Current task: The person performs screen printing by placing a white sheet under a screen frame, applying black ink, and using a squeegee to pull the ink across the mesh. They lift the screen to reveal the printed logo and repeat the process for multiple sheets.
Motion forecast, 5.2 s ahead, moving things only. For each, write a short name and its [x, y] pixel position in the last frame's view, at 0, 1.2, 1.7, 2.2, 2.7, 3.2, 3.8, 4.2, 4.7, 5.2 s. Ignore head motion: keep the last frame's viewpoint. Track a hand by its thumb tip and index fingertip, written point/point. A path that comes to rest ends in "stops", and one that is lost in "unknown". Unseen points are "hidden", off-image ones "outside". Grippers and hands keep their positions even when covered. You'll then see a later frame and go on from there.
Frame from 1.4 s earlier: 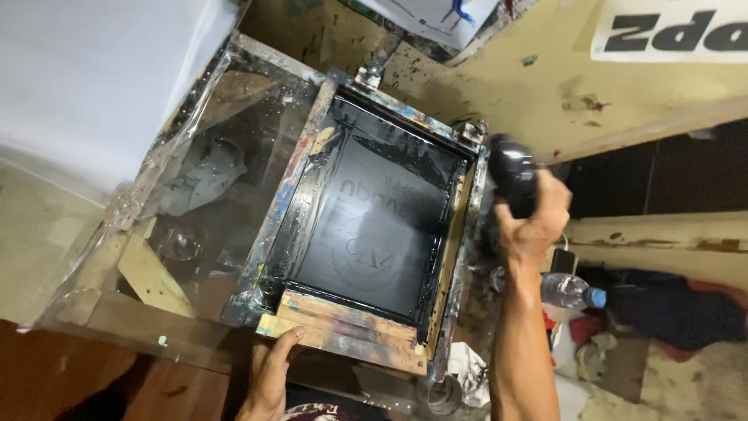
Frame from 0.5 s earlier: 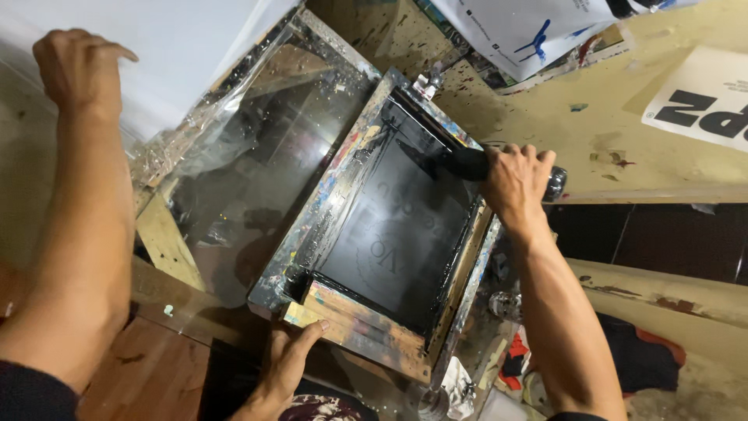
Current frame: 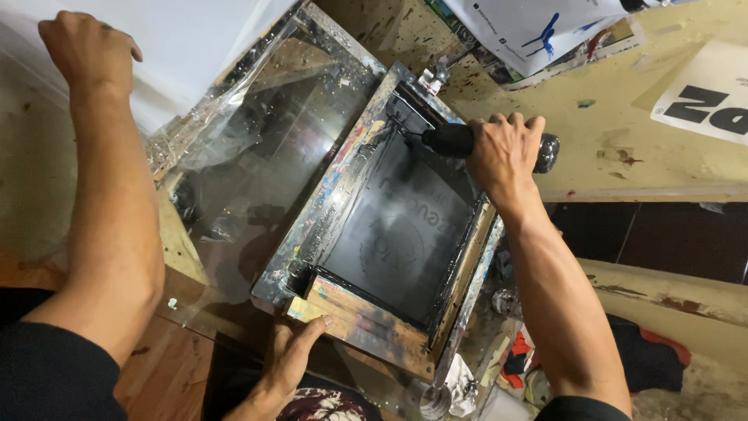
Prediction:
black ink bottle: [489, 145] [540, 169] [541, 170] [526, 168] [543, 173] [560, 218] [586, 242] [580, 250] stops
clear plastic bottle with blue cap: [514, 304] [514, 304] [514, 304] [514, 304] [514, 304] [514, 304] [514, 304] [514, 304] [514, 304] [569, 309]
paint-stained screen printing frame: [395, 228] [398, 214] [402, 218] [404, 224] [403, 226] [407, 224] [397, 231] [393, 221] [402, 222] [410, 222]
left hand: [324, 316]/[318, 309] [327, 312]/[330, 319] [327, 316]/[325, 313] [317, 320]/[314, 304] [327, 314]/[305, 337] [311, 317]/[309, 336] [299, 309]/[300, 317] [291, 325]/[290, 317] [306, 316]/[308, 313] [318, 317]/[324, 317]
right hand: [505, 153]/[495, 149] [535, 173]/[528, 179] [535, 167]/[532, 180] [510, 158]/[505, 170] [531, 171]/[526, 179] [555, 209]/[545, 213] [556, 244]/[606, 248] [558, 239]/[593, 261] [528, 279]/[555, 287] [545, 301]/[588, 329]

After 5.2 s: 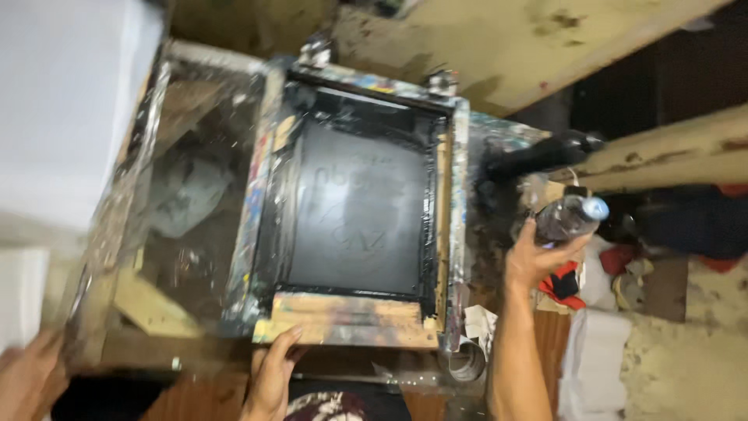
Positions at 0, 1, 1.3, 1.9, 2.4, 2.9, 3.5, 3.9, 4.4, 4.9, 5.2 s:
clear plastic bottle with blue cap: [561, 221] [438, 107] [414, 90] [394, 86] [439, 98] [444, 104] [459, 144] [498, 181] [565, 243] [565, 250] [565, 250]
paint-stained screen printing frame: [356, 205] [330, 215] [330, 214] [331, 210] [332, 204] [330, 203] [358, 204] [353, 205] [353, 201] [359, 203] [356, 207]
left hand: [298, 331]/[305, 328] [304, 328]/[300, 351] [298, 327]/[294, 314] [298, 326]/[290, 316] [299, 328]/[290, 314] [302, 325]/[276, 359] [299, 330]/[301, 340] [283, 329]/[288, 325] [278, 321]/[282, 313] [282, 327]/[283, 310] [293, 321]/[300, 316]
right hand: [534, 223]/[589, 234] [431, 106]/[432, 104] [407, 89]/[411, 93] [390, 85]/[405, 96] [448, 96]/[451, 104] [432, 102]/[455, 109] [448, 154]/[464, 144] [478, 210]/[512, 172] [525, 244]/[582, 253] [529, 271]/[591, 281] [369, 370]/[373, 332]

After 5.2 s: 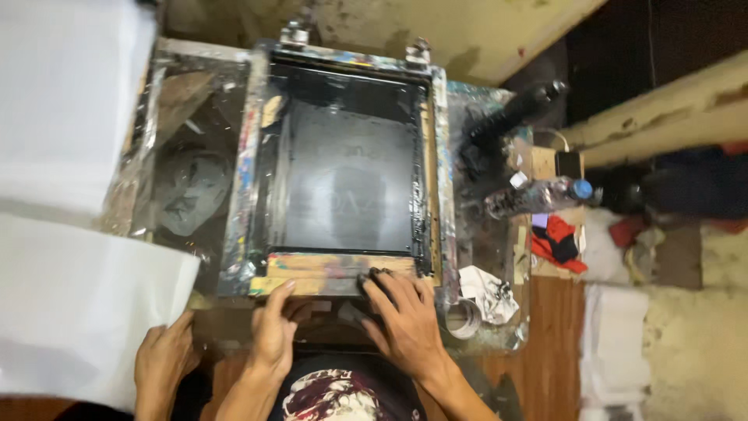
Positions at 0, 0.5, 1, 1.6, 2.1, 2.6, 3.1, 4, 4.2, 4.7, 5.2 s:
wooden squeegee: [341, 276] [368, 256] [377, 105] [370, 76] [372, 77] [362, 70] [368, 70] [362, 72] [378, 90] [385, 213] [399, 162]
paint-stained screen printing frame: [345, 173] [333, 175] [345, 186] [346, 181] [347, 181] [344, 178] [345, 175] [344, 178] [342, 180] [320, 203] [334, 228]
left hand: [293, 284]/[300, 280] [278, 281]/[295, 295] [283, 288]/[291, 312] [292, 294]/[293, 322] [293, 293]/[301, 322] [291, 296]/[297, 325] [292, 298]/[294, 323] [287, 286]/[281, 317] [288, 284]/[289, 298] [248, 286]/[273, 267] outside/[368, 406]
right hand: [366, 320]/[366, 283] [395, 279]/[398, 260] [390, 121]/[385, 99] [387, 91]/[380, 63] [389, 91]/[381, 68] [379, 81]/[370, 59] [386, 86]/[381, 63] [382, 93]/[374, 65] [397, 125]/[398, 93] [391, 247]/[393, 219] [405, 224]/[419, 199]

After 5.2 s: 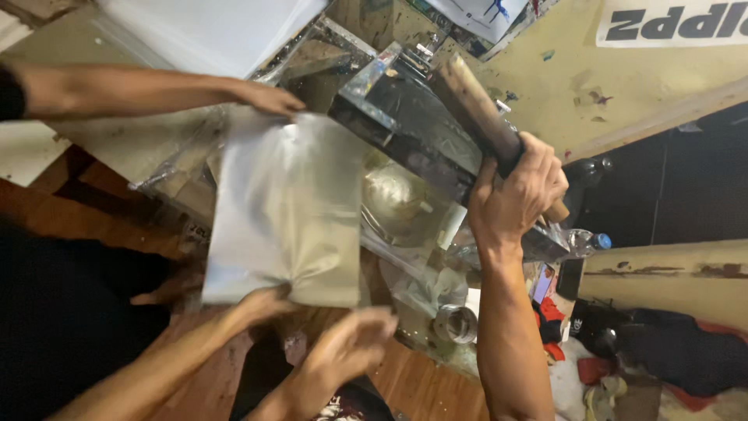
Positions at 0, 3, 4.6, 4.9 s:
wooden squeegee: [496, 129] [572, 134] [557, 73] [566, 87]
paint-stained screen printing frame: [438, 146] [521, 146] [482, 75] [481, 81]
stack of translucent plastic sheets: [286, 210] [286, 210] [410, 172] [415, 178]
left hand: [378, 352]/[387, 313] [339, 219]/[323, 201] [466, 162]/[489, 159] [437, 150]/[455, 139]
right hand: [490, 164]/[517, 139] [544, 105]/[568, 94] [549, 107]/[582, 74] [551, 110]/[582, 82]

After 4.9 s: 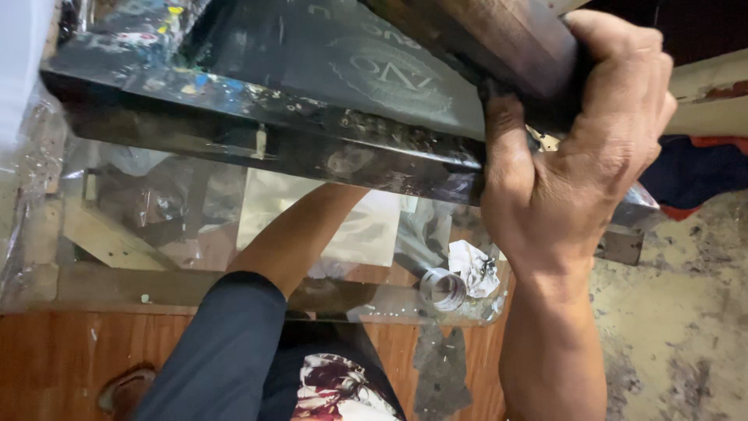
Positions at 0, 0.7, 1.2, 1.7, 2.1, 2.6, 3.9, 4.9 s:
wooden squeegee: [526, 47] [534, 70] [574, 57] [569, 49] [556, 65] [385, 184] [349, 199] [354, 119]
paint-stained screen printing frame: [351, 70] [333, 86] [346, 61] [348, 70] [344, 78] [317, 102] [352, 120] [345, 114]
stack of translucent plastic sheets: [321, 210] [313, 211] [318, 190] [316, 185] [295, 190] stops
left hand: [350, 119]/[369, 97] [347, 126]/[367, 119] [323, 270]/[316, 210] [305, 252]/[296, 206] [291, 269]/[277, 217] [274, 303]/[246, 239] [273, 281]/[265, 270] [272, 272]/[270, 278]
right hand: [502, 103]/[560, 31] [500, 98]/[551, 35] [542, 56]/outside [538, 52]/outside [538, 65]/[552, 34] [408, 214]/[437, 198] [362, 214]/[343, 180] [361, 150]/[352, 100]

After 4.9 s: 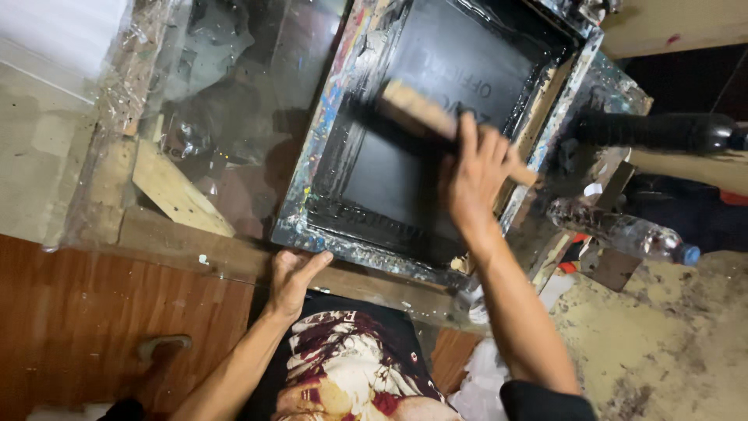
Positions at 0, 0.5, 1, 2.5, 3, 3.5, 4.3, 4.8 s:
wooden squeegee: [456, 132] [499, 67] outside outside hidden hidden [510, 127] [500, 21]
paint-stained screen printing frame: [438, 117] [440, 128] [538, 136] [551, 120] [528, 72] [512, 39] [434, 131] [431, 119]
single translucent plastic sheet: hidden hidden [400, 202] [397, 164] [70, 64] outside outside outside
left hand: [327, 260]/[324, 265] [338, 279]/[300, 304] [352, 261]/[332, 206] [292, 207]/[300, 184] outside outside [328, 265]/[297, 272] [328, 271]/[305, 277]
right hand: [449, 163]/[464, 116] [496, 106]/[507, 58] [735, 249]/outside outside/[744, 209] unknown

